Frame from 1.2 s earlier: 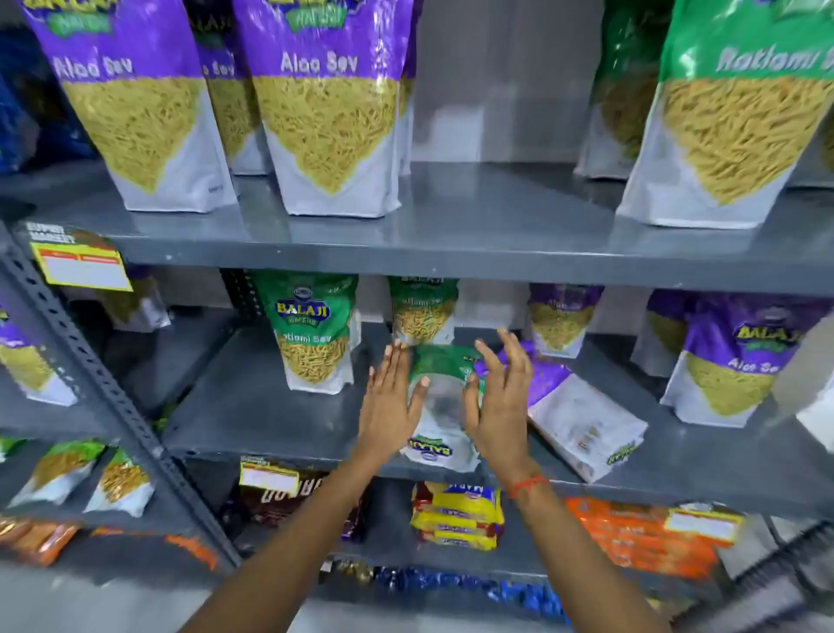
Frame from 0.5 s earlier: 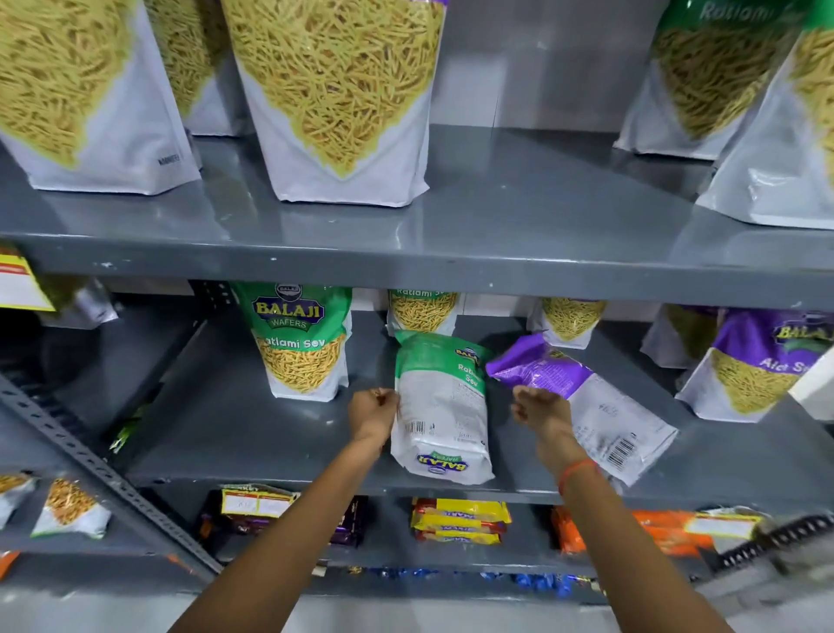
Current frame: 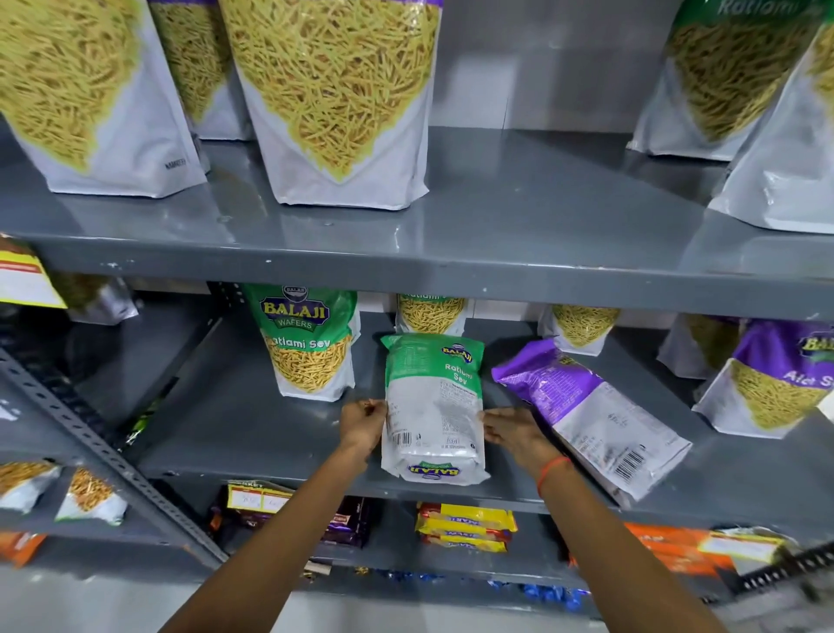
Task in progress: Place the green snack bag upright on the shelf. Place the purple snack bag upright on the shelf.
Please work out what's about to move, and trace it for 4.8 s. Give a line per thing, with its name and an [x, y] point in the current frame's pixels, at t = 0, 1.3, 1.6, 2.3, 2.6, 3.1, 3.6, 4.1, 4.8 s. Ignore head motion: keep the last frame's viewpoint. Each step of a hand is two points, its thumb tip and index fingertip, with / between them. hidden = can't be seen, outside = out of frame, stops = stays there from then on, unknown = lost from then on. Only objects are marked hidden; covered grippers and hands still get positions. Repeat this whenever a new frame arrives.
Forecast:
green Ratlami Sev snack bag: [434, 407] [435, 361] [434, 359] [436, 352] stops
purple Aloo Sev snack bag: [593, 419] [593, 419] [593, 419] [587, 420] [596, 409] [625, 365] [626, 376] [637, 372] [678, 363]
left hand: [382, 407]/[389, 413] [415, 369]/[414, 358] [407, 371]/[391, 356] [568, 433]/[569, 446] [570, 434]/[582, 439] [608, 398]/[592, 389] [643, 411]/[591, 374] [616, 391]/[583, 358] [750, 423]/[707, 382]
right hand: [479, 418]/[477, 419] [457, 398]/[480, 350] [439, 410]/[470, 367] [627, 405]/[623, 416] [634, 405]/[629, 408] [677, 402]/[664, 388] [651, 440]/[654, 425] [630, 402]/[655, 373] [777, 424]/[801, 399]

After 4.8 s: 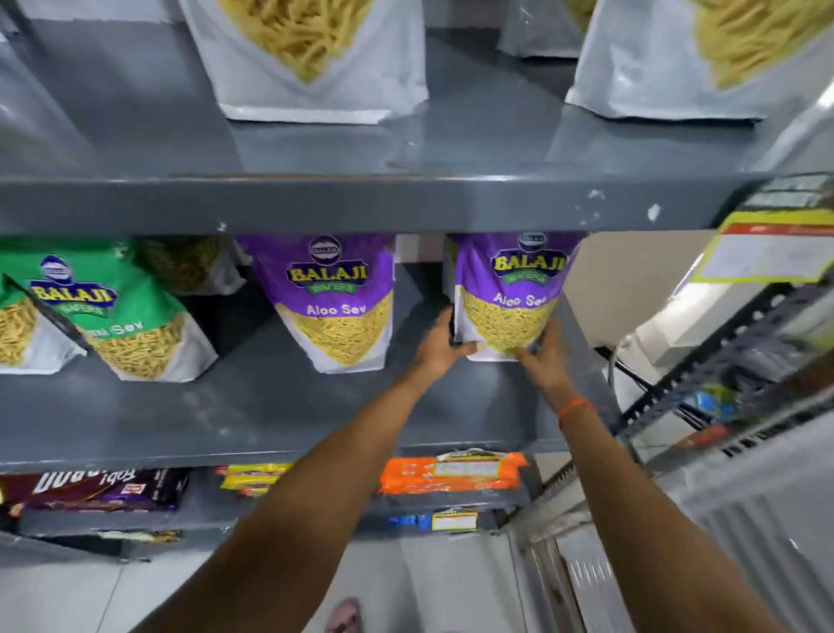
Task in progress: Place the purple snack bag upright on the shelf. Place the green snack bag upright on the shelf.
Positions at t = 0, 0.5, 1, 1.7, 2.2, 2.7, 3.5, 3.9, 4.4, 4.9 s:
green Ratlami Sev snack bag: [115, 311] [115, 311] [115, 311] [115, 311] [115, 311] [115, 311] [101, 352] [89, 364] [35, 371] [35, 371]
purple Aloo Sev snack bag: [331, 300] [331, 300] [331, 300] [343, 316] [352, 351] stops
purple Aloo Sev snack bag: [511, 294] [535, 336] [551, 350] [551, 350] [551, 350] [551, 350] [551, 350] [551, 350] hidden hidden
green Ratlami Sev snack bag: [23, 329] [23, 329] [23, 329] [23, 329] [23, 329] [23, 329] [23, 329] [23, 329] [23, 329] [18, 288]
left hand: [480, 349]/[457, 311] [499, 424]/[477, 393] [455, 397]/[402, 340] [323, 400]/[311, 376] [328, 445]/[315, 411] [167, 415]/[119, 366] [90, 431]/[77, 405] [74, 445]/[70, 412] outside outside
right hand: [505, 347]/[542, 320] [531, 422]/[550, 381] [494, 417]/[497, 391] [374, 397]/[386, 358] [381, 439]/[392, 397] [215, 427]/[210, 400] [150, 429]/[182, 389] [133, 442]/[170, 400] outside [28, 382]/[61, 346]

